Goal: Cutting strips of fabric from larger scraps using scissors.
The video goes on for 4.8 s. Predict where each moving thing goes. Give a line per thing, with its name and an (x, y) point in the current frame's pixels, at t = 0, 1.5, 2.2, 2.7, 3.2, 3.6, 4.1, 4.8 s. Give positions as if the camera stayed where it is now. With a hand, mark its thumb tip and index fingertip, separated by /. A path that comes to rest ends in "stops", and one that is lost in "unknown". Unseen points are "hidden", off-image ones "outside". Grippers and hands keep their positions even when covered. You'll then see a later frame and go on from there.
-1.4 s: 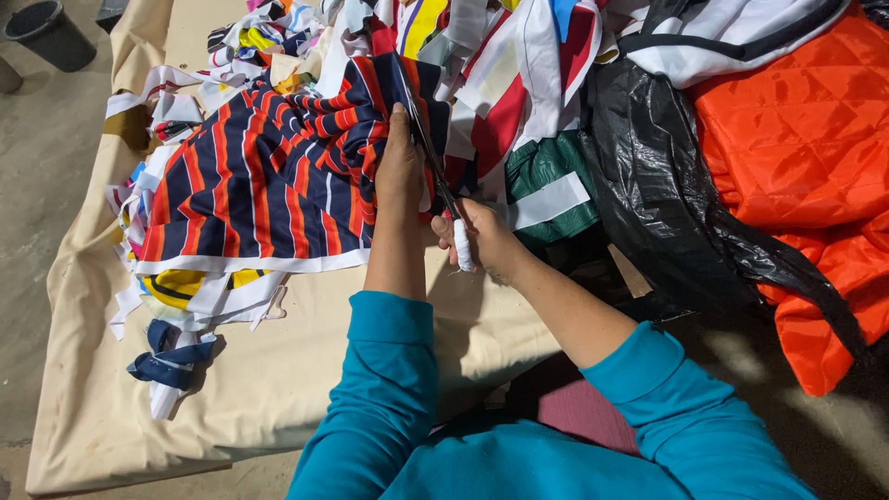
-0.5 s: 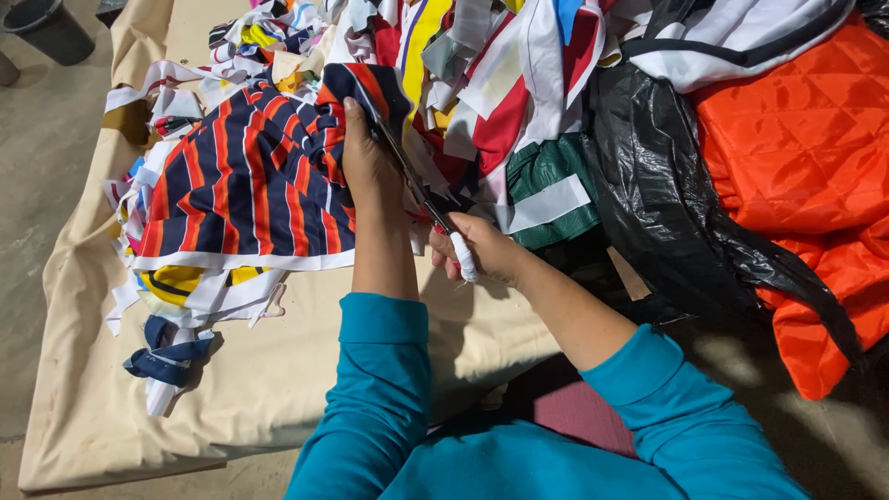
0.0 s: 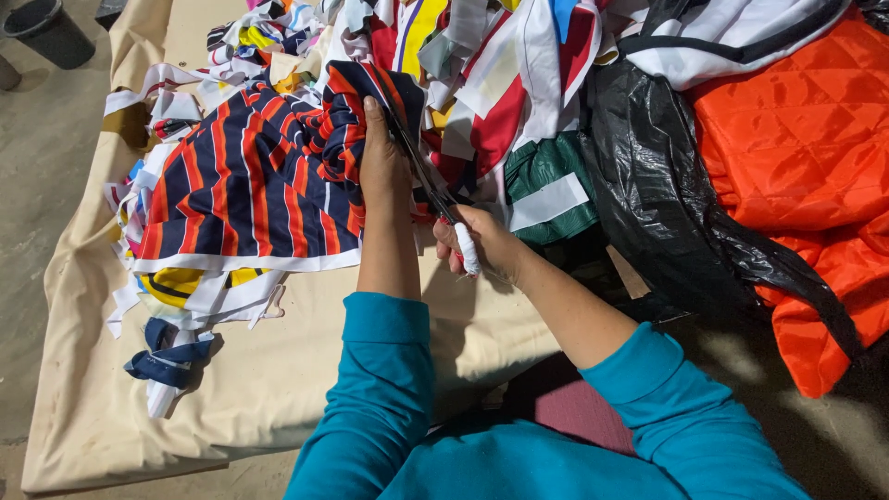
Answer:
left hand: (369, 111)/(390, 102) (382, 118)/(386, 106) (397, 108)/(401, 101) (395, 119)/(395, 115) (413, 106)/(405, 106) (337, 102)/(363, 102) (361, 104)/(388, 95) (389, 120)/(393, 120)
right hand: (424, 221)/(435, 244) (426, 220)/(438, 236) (430, 216)/(440, 231) (426, 216)/(438, 233) (425, 218)/(438, 230) (419, 242)/(435, 247) (421, 229)/(431, 247) (426, 221)/(437, 243)

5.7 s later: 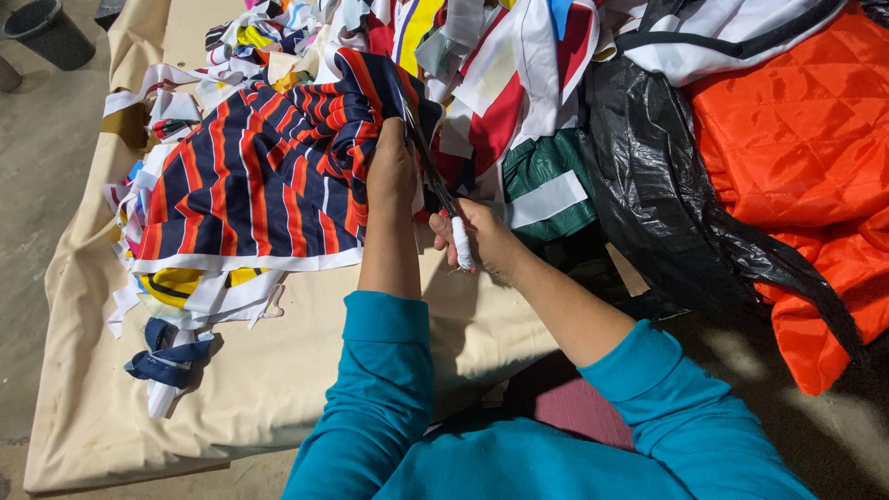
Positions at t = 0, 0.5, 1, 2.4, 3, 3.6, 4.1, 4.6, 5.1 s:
large scissors with red and white wrapped handles: (433, 178) (414, 198) (427, 183) (424, 183) (429, 179) (422, 195) (425, 183) (434, 181) (427, 181)
navy and orange striped fabric: (272, 175) (251, 176) (263, 175) (260, 177) (265, 176) (249, 178) (261, 176) stops
left hand: (406, 131)/(404, 146) (335, 99)/(354, 89) (359, 98)/(389, 89) (358, 96)/(386, 86) (372, 98)/(393, 89) (336, 98)/(356, 93) (369, 104)/(389, 95) (377, 101)/(401, 98) (378, 98)/(405, 92)
right hand: (423, 216)/(436, 235) (422, 243)/(434, 247) (426, 219)/(429, 237) (424, 222)/(427, 238) (426, 215)/(432, 237) (422, 237)/(437, 242) (425, 220)/(427, 237) (429, 213)/(430, 234) (429, 220)/(433, 235)

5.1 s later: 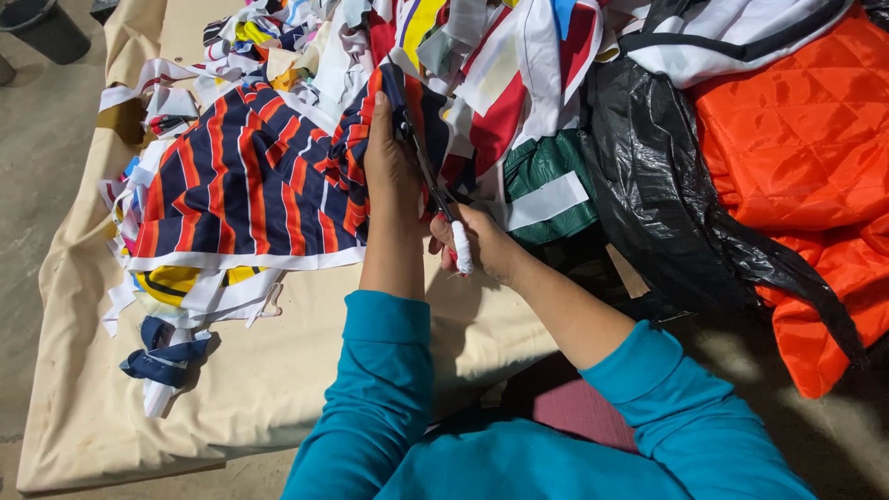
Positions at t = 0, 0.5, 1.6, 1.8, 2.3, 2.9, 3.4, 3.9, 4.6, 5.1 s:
left hand: (381, 96)/(408, 91) (382, 100)/(402, 95) (370, 94)/(393, 84) (380, 94)/(401, 86) (363, 89)/(389, 85) (383, 96)/(400, 86) (392, 100)/(403, 88) (370, 86)/(392, 81) (387, 100)/(405, 101) (390, 102)/(394, 102)

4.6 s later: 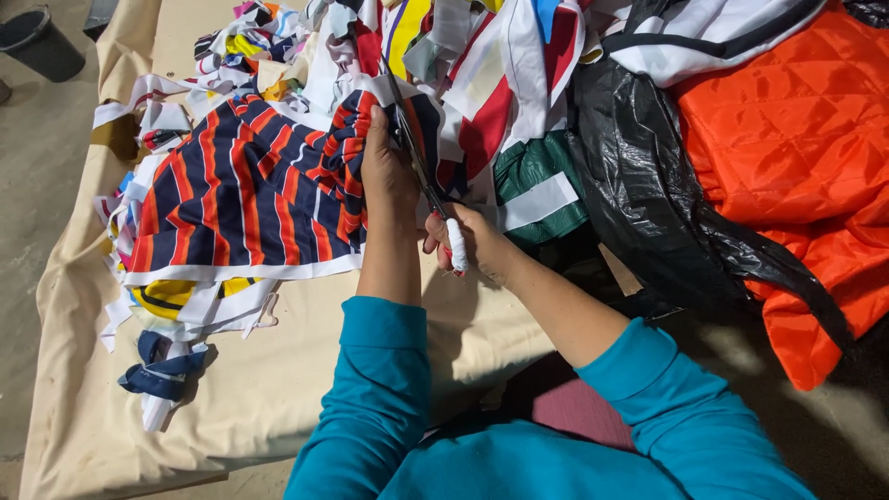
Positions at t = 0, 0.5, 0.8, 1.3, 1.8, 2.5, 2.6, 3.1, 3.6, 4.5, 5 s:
large scissors with red and white wrapped handles: (424, 179) (425, 178) (428, 177) (432, 174) (437, 171) (440, 164) (441, 165) (433, 170) (440, 167) (430, 277) (430, 277)
navy and orange striped fabric: (257, 189) (256, 188) (257, 188) (258, 187) (258, 188) (258, 188) (258, 189) (254, 189) (255, 189) (237, 195) (237, 194)
white-backed fabric strip: hidden hidden hidden (448, 157) (449, 167) (422, 209) (422, 209) (422, 209) (422, 209) (415, 194) (416, 256)
left hand: (375, 108)/(394, 109) (377, 110)/(382, 110) (381, 107)/(381, 111) (379, 102)/(384, 116) (387, 112)/(383, 125) (389, 118)/(389, 123) (388, 118)/(389, 123) (381, 114)/(384, 121) (365, 107)/(380, 104) (359, 164)/(357, 166) (326, 157)/(363, 169)
right hand: (421, 212)/(426, 233) (419, 219)/(426, 237) (418, 215)/(427, 232) (420, 212)/(430, 232) (422, 207)/(431, 228) (430, 202)/(437, 221) (429, 200)/(438, 219) (422, 211)/(431, 226) (425, 206)/(436, 223) (436, 225)/(428, 183) (449, 239)/(423, 245)

